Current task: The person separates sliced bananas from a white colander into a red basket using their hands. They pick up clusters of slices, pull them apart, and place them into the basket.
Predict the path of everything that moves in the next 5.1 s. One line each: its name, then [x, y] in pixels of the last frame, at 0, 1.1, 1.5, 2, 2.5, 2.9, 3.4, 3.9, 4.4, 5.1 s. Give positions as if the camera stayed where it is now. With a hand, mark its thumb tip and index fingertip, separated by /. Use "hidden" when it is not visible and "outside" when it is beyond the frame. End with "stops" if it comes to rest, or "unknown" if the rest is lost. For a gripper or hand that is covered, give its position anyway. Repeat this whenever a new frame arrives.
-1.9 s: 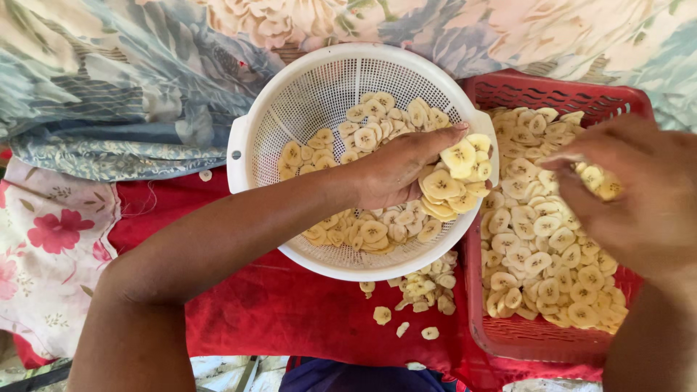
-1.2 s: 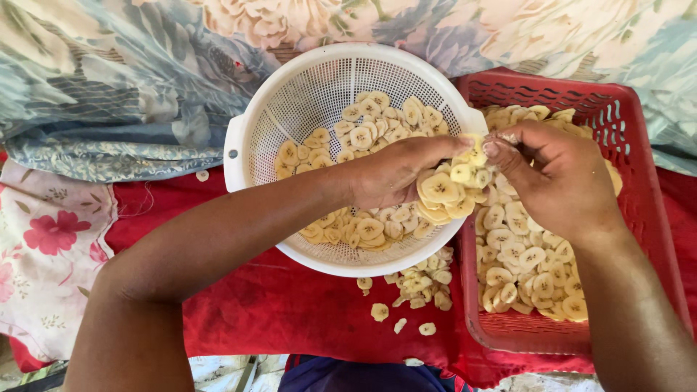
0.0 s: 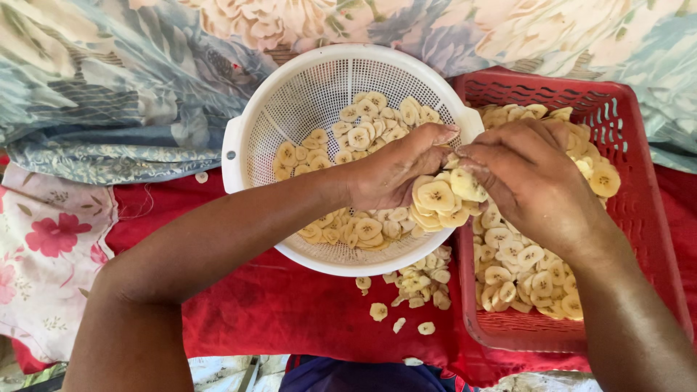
large handful of banana slices: [445, 196] [452, 185] [454, 175] [448, 163] [449, 167] [446, 167] [448, 167] [446, 166] [438, 169] [428, 154]
small clump of banana pieces: [525, 174] [543, 180] [537, 169] [530, 170] [524, 171] [517, 170] [546, 164] [528, 171] [548, 172] [547, 161]
left hand: [452, 128]/[482, 161] [456, 180]/[482, 162] [458, 170]/[480, 157] [453, 152]/[475, 146] [451, 157]/[467, 148] [446, 146]/[459, 137] [451, 161]/[478, 149] [450, 154]/[474, 145] [445, 144]/[477, 144] [435, 117]/[453, 129]
right hand: [472, 178]/[466, 154] [501, 172]/[500, 156] [495, 166]/[501, 149] [584, 167]/[566, 161] [479, 162]/[494, 151] [468, 164]/[478, 151] [493, 150]/[509, 139] [484, 160]/[502, 148] [510, 164]/[518, 147] [502, 160]/[519, 146]

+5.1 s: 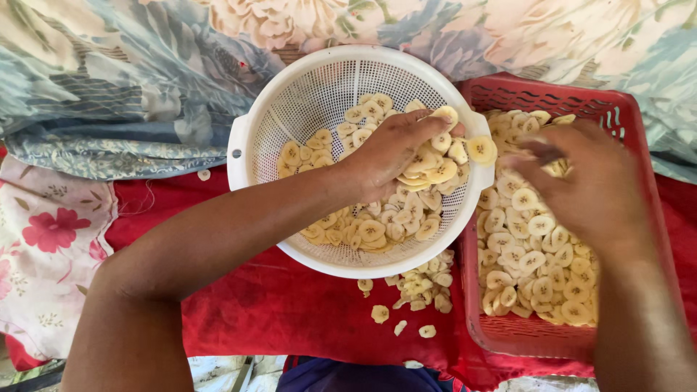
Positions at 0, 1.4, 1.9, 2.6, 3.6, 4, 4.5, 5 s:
large handful of banana slices: [438, 157] [443, 166] [442, 172] [443, 174] [436, 188] [435, 185] [435, 178] [433, 172]
small clump of banana pieces: [556, 167] hidden hidden [585, 180] [544, 178] [526, 178] [521, 194] [516, 210]
left hand: [446, 120]/[463, 133] [457, 155]/[471, 138] [455, 162]/[469, 151] [463, 163]/[477, 154] [458, 147]/[489, 166] [451, 144]/[488, 160] [462, 157]/[471, 153] [456, 141]/[469, 142]
right hand: [511, 165]/[528, 151] [564, 157]/[577, 149] [508, 169]/[498, 156] [536, 179]/[541, 160] [499, 152]/[500, 132] [477, 174]/[488, 148] [505, 160]/[505, 137] [474, 211]/[464, 195]

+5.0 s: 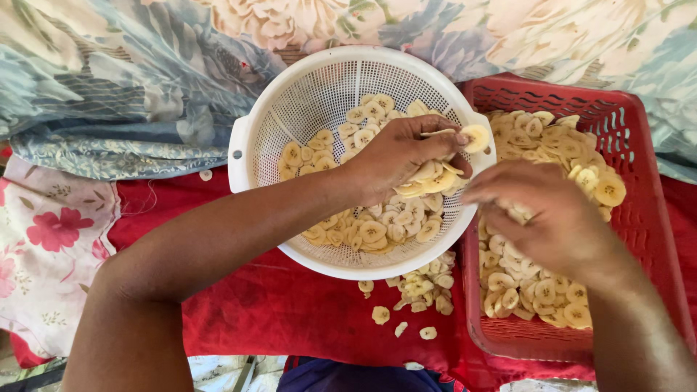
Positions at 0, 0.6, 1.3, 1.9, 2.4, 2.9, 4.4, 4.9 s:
large handful of banana slices: [433, 172] [434, 185] [433, 186] [436, 184] [440, 179] [440, 182] [439, 184] [437, 195]
small clump of banana pieces: [516, 210] [593, 194] hidden hidden [541, 184] hidden [609, 175] [520, 176]
left hand: [456, 141]/[469, 142] [461, 142]/[487, 166] [461, 157]/[471, 160] [465, 161]/[475, 158] [466, 152]/[483, 159] [462, 158]/[477, 157] [445, 132]/[488, 168] [450, 142]/[483, 180]
right hand: [474, 211]/[464, 196] [552, 201]/[551, 174] [524, 160]/[508, 156] [528, 159]/[516, 152] [504, 169]/[507, 151] [605, 172]/[592, 164] [570, 160]/[573, 145] [481, 183]/[482, 153]

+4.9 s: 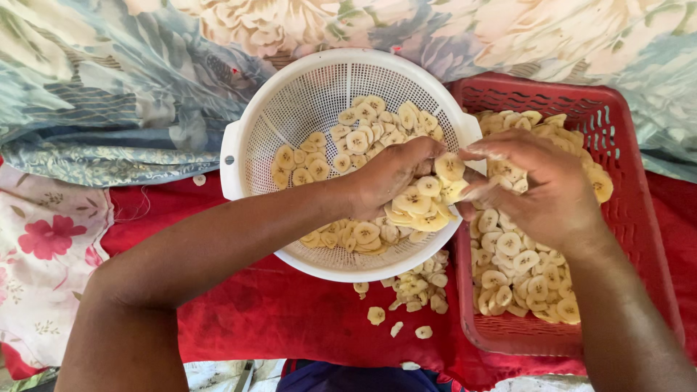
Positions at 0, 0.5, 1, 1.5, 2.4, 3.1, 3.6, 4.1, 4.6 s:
large handful of banana slices: [429, 195] [426, 194] [426, 201] [427, 191] [440, 189] [431, 188] [430, 193] [425, 185] [429, 180]
small clump of banana pieces: [509, 175] [592, 174] [514, 190] [555, 178] [536, 182] [562, 172] [539, 178] [566, 195] [485, 191]
left hand: [440, 143]/[474, 180] [442, 132]/[485, 170] [449, 137]/[477, 156] [452, 157]/[482, 164] [452, 169]/[459, 131] [456, 161]/[468, 162] [452, 161]/[467, 169] [434, 132]/[459, 161] [429, 124]/[459, 167]
right hand: [471, 183]/[471, 153] [533, 178]/[533, 170] [463, 192]/[478, 172] [518, 173]/[533, 159] [484, 188]/[493, 166] [521, 167]/[525, 159] [505, 171]/[513, 152] [518, 203]/[524, 175] [441, 183]/[443, 156]

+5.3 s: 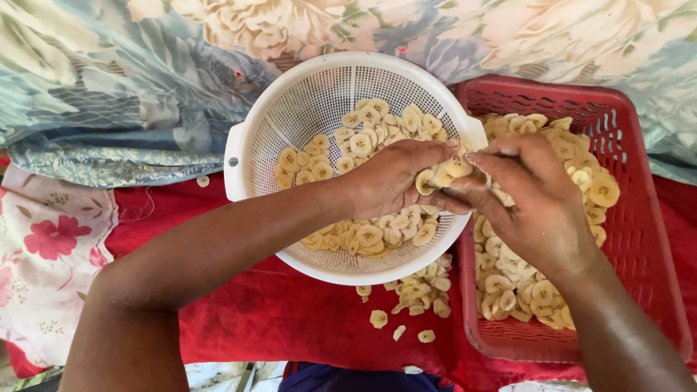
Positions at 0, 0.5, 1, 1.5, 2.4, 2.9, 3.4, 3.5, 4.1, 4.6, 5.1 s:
large handful of banana slices: [445, 172] [459, 166] stops
small clump of banana pieces: [502, 195] [529, 192] [557, 189] [589, 186] [537, 194] [506, 197] [509, 196] [510, 196] [514, 195] [527, 194] [541, 194]
left hand: [451, 140]/[477, 170] [455, 173]/[484, 159] [463, 169]/[489, 168] [456, 168]/[493, 156] [457, 164]/[483, 157] [452, 170]/[481, 159] [455, 147]/[480, 155] [449, 139]/[478, 153] [450, 185]/[482, 156] [450, 170]/[483, 151] [450, 152]/[479, 153]
right hand: [466, 188]/[477, 160] [492, 162]/[486, 154] [519, 155]/[509, 152] [536, 175]/[550, 157] [486, 193]/[505, 158] [473, 191]/[483, 161] [592, 157]/[608, 162] [585, 162]/[607, 165] [479, 206]/[491, 165] [478, 193]/[492, 191] [500, 186]/[509, 152]

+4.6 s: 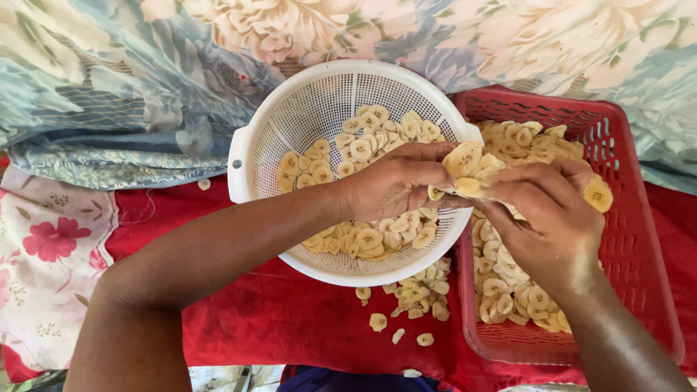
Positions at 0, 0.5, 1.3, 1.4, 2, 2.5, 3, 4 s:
large handful of banana slices: [466, 170] [464, 172] [463, 186] [466, 183] [465, 176] stops
small clump of banana pieces: [526, 199] [540, 199] [533, 191] [548, 185] [541, 210] [528, 204] stops
left hand: [451, 175]/[482, 157] [452, 157]/[479, 159] [459, 171]/[487, 169] [455, 178]/[485, 164] [454, 196]/[477, 153] [452, 201]/[476, 157] [455, 195]/[474, 150] [457, 197]/[479, 152]
right hand: [479, 198]/[492, 195] [500, 191]/[509, 158] [487, 189]/[502, 169] [507, 182]/[521, 168] [500, 224]/[507, 180] [481, 215]/[488, 176] [564, 175]/[576, 168] [492, 197]/[499, 180]

